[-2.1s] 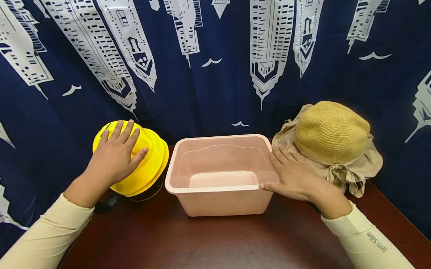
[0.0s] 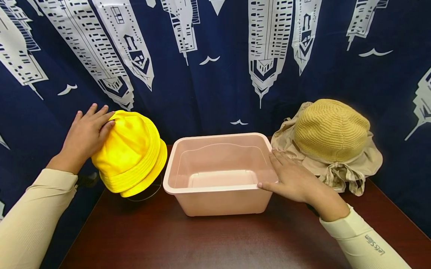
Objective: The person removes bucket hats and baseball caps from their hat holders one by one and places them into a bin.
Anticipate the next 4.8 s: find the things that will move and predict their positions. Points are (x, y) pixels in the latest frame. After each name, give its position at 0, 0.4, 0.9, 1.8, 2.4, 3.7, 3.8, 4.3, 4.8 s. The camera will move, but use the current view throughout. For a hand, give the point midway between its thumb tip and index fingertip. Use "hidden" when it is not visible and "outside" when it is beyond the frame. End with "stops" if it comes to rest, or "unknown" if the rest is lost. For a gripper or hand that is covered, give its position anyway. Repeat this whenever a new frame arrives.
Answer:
yellow bucket hat with green sprout: (126, 150) (129, 145) (139, 130) (212, 154) (227, 169) stops
left hand: (118, 117) (123, 109) (141, 93) (224, 126) (238, 151) (226, 146) (220, 143) (189, 135) (155, 131)

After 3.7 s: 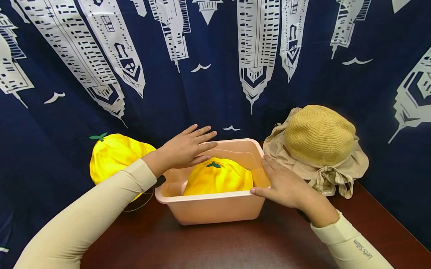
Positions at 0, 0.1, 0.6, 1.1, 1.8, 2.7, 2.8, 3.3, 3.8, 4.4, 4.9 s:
yellow bucket hat with green sprout: (121, 158) (121, 158) (121, 158) (121, 158) (121, 158) (116, 167) (117, 167) (118, 164) (114, 157) (103, 166) (87, 164)
left hand: (218, 151) (212, 149) (181, 141) (147, 137) (121, 137) (119, 140) (119, 140) (115, 137) (106, 130) (94, 136) (85, 129)

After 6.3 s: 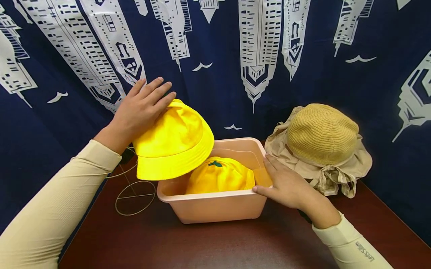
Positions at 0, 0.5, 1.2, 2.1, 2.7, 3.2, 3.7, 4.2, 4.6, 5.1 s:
yellow bucket hat with green sprout: (173, 140) (205, 156) (212, 158) (220, 174) stops
left hand: (175, 100) (211, 119) (223, 125) (227, 165) (217, 154) (191, 161) (185, 175) (182, 180) unknown

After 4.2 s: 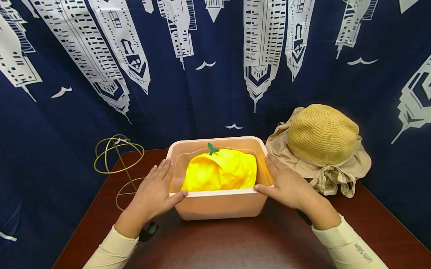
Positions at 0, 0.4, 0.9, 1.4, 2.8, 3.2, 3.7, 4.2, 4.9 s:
straw hat with beige brim and bow: (321, 145) (321, 145) (321, 145) (321, 145) (315, 146) (317, 142) (320, 133) (312, 122) (275, 110)

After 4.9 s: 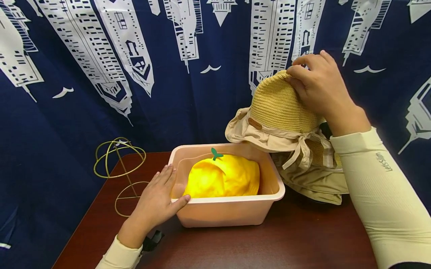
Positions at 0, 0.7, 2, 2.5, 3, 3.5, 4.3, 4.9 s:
straw hat with beige brim and bow: (283, 116) (240, 133) (222, 163) (223, 163) (222, 164) (222, 166) (218, 170) (215, 174)
right hand: (294, 76) (249, 90) (213, 178) (207, 186) (207, 181) (220, 135) (210, 161) (206, 183)

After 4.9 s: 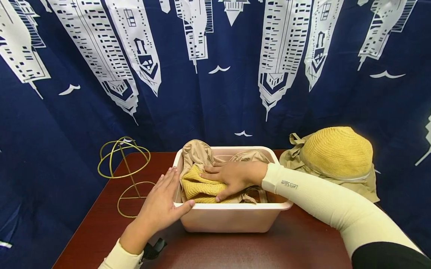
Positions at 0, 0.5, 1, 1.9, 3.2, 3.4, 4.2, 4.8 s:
straw hat with beige brim and bow: (221, 178) (224, 180) (222, 181) (223, 185) (231, 183) stops
right hand: (212, 187) (213, 177) (196, 163) (200, 189) (263, 153) (258, 159) (305, 134) (330, 141)

